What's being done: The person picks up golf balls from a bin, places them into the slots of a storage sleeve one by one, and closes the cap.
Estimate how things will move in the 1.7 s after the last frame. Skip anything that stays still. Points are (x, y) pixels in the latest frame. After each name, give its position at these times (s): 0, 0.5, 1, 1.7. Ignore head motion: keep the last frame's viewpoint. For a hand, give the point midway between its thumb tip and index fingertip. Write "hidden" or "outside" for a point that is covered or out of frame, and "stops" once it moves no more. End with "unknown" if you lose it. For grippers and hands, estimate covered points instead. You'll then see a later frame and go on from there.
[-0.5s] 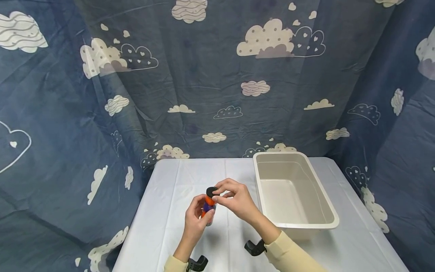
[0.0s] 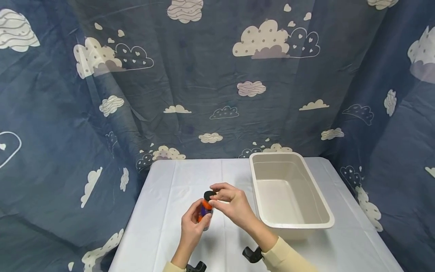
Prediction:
golf ball storage sleeve with orange and purple balls: (205, 212) (206, 211) (215, 212) (201, 205)
round black cap: (210, 196) (210, 194) (213, 194) (198, 195)
right hand: (217, 200) (217, 200) (218, 200) (255, 190)

